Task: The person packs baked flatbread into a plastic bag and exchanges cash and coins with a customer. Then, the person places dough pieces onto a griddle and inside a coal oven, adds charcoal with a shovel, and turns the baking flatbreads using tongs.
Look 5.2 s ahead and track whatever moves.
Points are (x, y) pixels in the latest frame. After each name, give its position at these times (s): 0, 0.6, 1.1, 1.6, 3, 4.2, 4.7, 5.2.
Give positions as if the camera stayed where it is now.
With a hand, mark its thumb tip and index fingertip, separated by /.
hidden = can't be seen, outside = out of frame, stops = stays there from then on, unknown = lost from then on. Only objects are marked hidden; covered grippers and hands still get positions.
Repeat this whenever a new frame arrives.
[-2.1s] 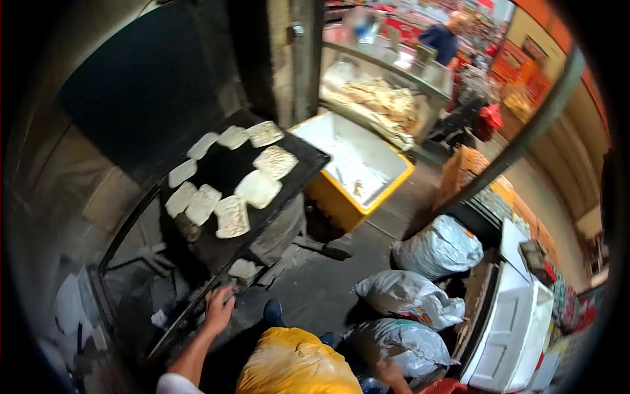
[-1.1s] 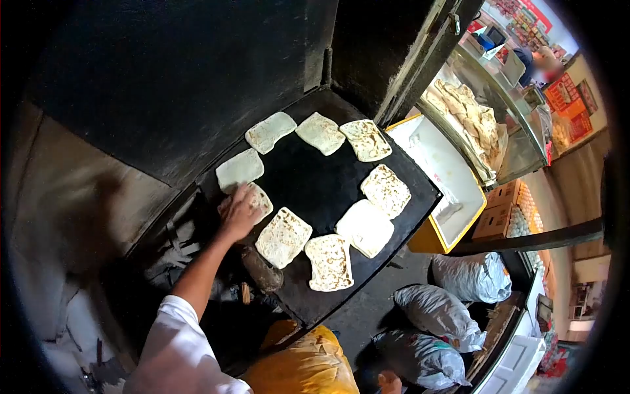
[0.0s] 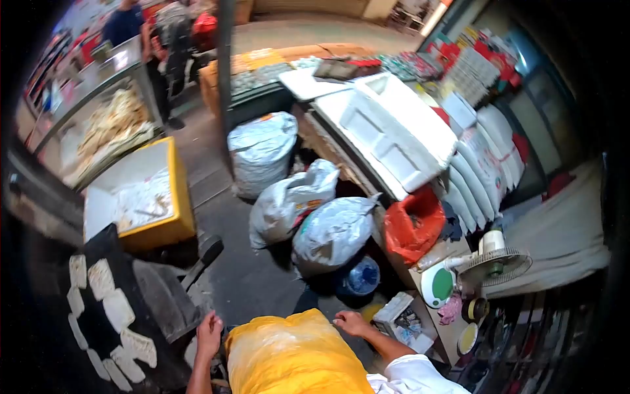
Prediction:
white foam box: (394, 130) (395, 128) (370, 114) stops
clear plastic bag: hidden hidden hidden hidden (371, 165) (235, 254) (278, 259) (284, 260)
left hand: (218, 322)/(212, 313) (299, 266)/(291, 263) (303, 233)/(296, 231) (400, 133)/(405, 123) (359, 153)/(363, 156) (237, 253)/(238, 234) (274, 252)/(266, 225) (284, 260)/(278, 233)
right hand: (336, 321)/(339, 316) (437, 165)/(436, 173) (409, 176)/(413, 170) (414, 193)/(417, 189) (399, 165)/(369, 172) (252, 186)/(246, 168) (290, 231)/(268, 230) (291, 239)/(281, 242)

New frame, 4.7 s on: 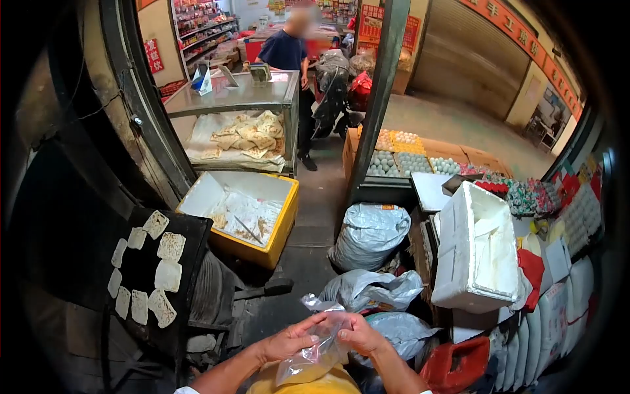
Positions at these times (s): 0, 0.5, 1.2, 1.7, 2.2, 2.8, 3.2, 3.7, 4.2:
clear plastic bag: (315, 345) (320, 348) (320, 341) (326, 351) (311, 341) (300, 303) (262, 261) (248, 248) (256, 214)
left hand: (316, 339)/(326, 315) (319, 347)/(330, 326) (331, 340)/(334, 321) (324, 333)/(323, 336) (298, 336)/(297, 333) (271, 308)/(273, 302) (235, 260)/(238, 251) (228, 255)/(231, 249) (251, 222)/(252, 221)
right hand: (337, 334)/(324, 320) (335, 338)/(327, 334) (333, 333)/(330, 332) (334, 336)/(331, 342) (331, 356)/(332, 357) (327, 314)/(328, 307) (292, 285)/(293, 272) (284, 232)/(288, 231) (263, 145)/(270, 144)

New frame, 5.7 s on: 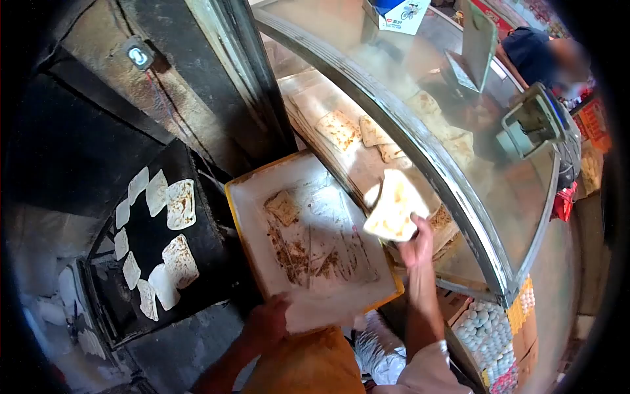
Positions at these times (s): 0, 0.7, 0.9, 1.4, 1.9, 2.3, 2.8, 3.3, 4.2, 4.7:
clear plastic bag: (315, 311) (309, 299) (311, 314) (315, 325) (320, 297) (335, 283) (318, 266) (294, 294) (348, 344) (463, 273)
baked flatbread: (396, 207) (283, 342) (276, 361) (284, 365) (313, 323) (321, 289) (305, 265) (315, 326) outside hidden
baked flatbread: hidden (399, 199) (399, 199) (399, 199) (399, 199) (399, 199) (394, 199) (293, 303) outside hidden
left hand: (283, 319)/(291, 303) (236, 357)/(231, 336) (238, 358)/(245, 350) (251, 357)/(261, 357) (289, 346)/(305, 331) (304, 310)/(309, 285) (296, 291)/(282, 252) (255, 366)/(255, 294) outside (450, 315)/(471, 294)
right hand: (414, 215)/(409, 203) (304, 358)/(302, 344) (296, 366)/(302, 350) (301, 373)/(315, 359) (343, 319)/(350, 309) (401, 203)/(415, 199) (399, 208)/(399, 203) (291, 320)/(288, 308) (360, 379)/(356, 370) (499, 279)/(495, 281)

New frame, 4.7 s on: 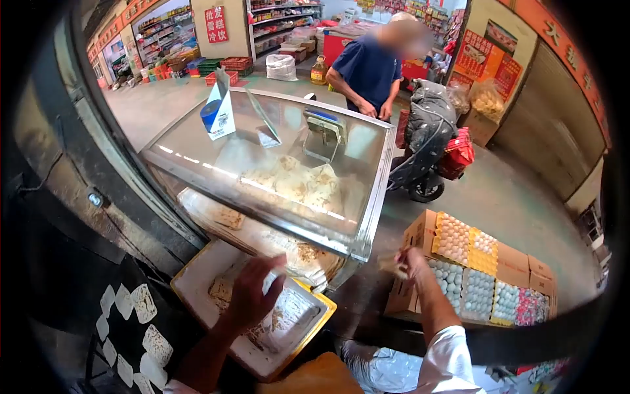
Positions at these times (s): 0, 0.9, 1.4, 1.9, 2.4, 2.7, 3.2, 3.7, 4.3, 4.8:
clear plastic bag: (396, 266) (411, 205) (412, 203) (442, 167) (468, 129) (468, 129) (468, 129) (468, 129) hidden hidden
left hand: (283, 277)/(283, 259) (304, 188)/(291, 165) (303, 189)/(292, 169) (302, 187)/(291, 169) (292, 298)/(295, 279) (243, 390)/(246, 381) outside outside outside outside/(140, 381)
right hand: (403, 249)/(400, 253) (416, 163)/(416, 166) (413, 168)/(412, 169) (419, 158)/(417, 158) (349, 341)/(349, 338) outside outside outside outside outside

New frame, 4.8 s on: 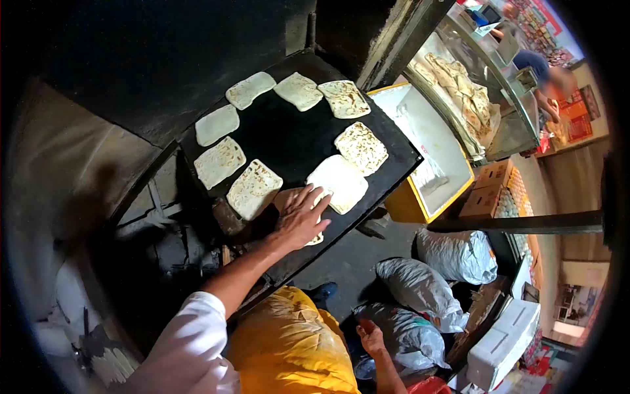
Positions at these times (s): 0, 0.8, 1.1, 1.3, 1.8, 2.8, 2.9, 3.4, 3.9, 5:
browned square flatbread: (298, 215) (298, 215) (308, 224) (291, 224) stops
left hand: (327, 221)/(328, 196) (341, 179)/(347, 169) (326, 246)/(334, 224) (308, 258)/(309, 227) (287, 230)/(277, 204) (221, 389)/(218, 386) (201, 389)/(196, 385) (139, 362)/(122, 353) (144, 369)/(128, 361) (159, 382)/(146, 371)
right hand: (361, 328)/(361, 321) (360, 344)/(361, 339) (365, 345)/(366, 341) (368, 341)/(366, 337) (357, 345)/(357, 341) (329, 350)/(329, 344) (328, 348)/(328, 343) (281, 391)/(286, 389) (290, 379)/(293, 377) outside

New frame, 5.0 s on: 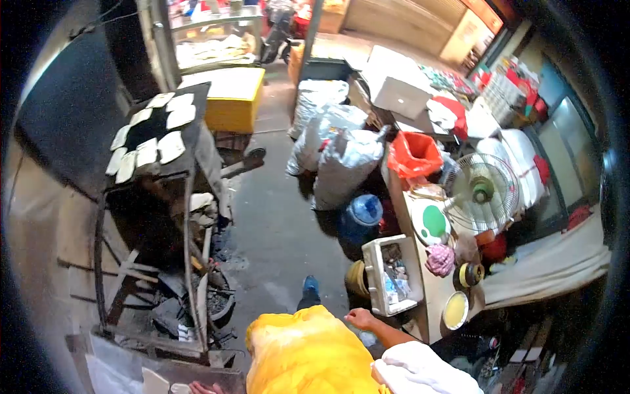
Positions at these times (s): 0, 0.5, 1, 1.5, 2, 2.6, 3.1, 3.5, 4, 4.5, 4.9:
wooden tongs: hidden hidden (423, 186) (422, 177) (307, 120) (282, 183) (269, 175) (214, 150) (249, 159) (208, 175) (187, 177)
black griddle plate: (156, 133) (156, 133) (156, 133) (156, 133) (156, 133) (156, 133) (149, 156) (144, 218) (142, 256) stops
pale square flatbread: (180, 117) (180, 117) (180, 117) (180, 117) (180, 117) (180, 117) (172, 131) (165, 197) (162, 249) stops
browned square flatbread: (171, 147) (171, 147) (171, 147) (171, 147) (171, 147) (171, 147) (163, 167) (163, 247) (160, 302) (160, 302) hidden
lightly speckled flatbread: (126, 166) (126, 166) (126, 166) (126, 166) (126, 166) (126, 166) (119, 186) (115, 258) (117, 304) stops
pale rectangular flatbread: (120, 137) (120, 137) (120, 137) (120, 137) (120, 137) (120, 137) (112, 148) (106, 184) (101, 201) stops
pale square flatbread: (141, 116) (141, 116) (141, 116) (141, 116) (141, 116) (141, 116) (131, 126) (126, 168) (120, 209) (114, 203) (118, 222)
left hand: (219, 384)/(197, 382) (263, 317)/(250, 309) (259, 336)/(251, 337) (268, 291)/(262, 293) (194, 219)/(197, 220) (154, 162)/(148, 162) (141, 185)/(138, 190) (132, 258)/(132, 263) (159, 279)/(156, 281) (128, 201)/(125, 201) (111, 206)/(105, 206)
right hand: (345, 317)/(350, 316) (400, 212)/(405, 210) (408, 193)/(410, 193) (408, 192)/(407, 195) (318, 163)/(313, 165) (276, 202)/(289, 190) (265, 188)/(275, 192) (218, 152)/(220, 162) (254, 159)/(258, 163) (219, 171)/(225, 175) (189, 171)/(199, 176)

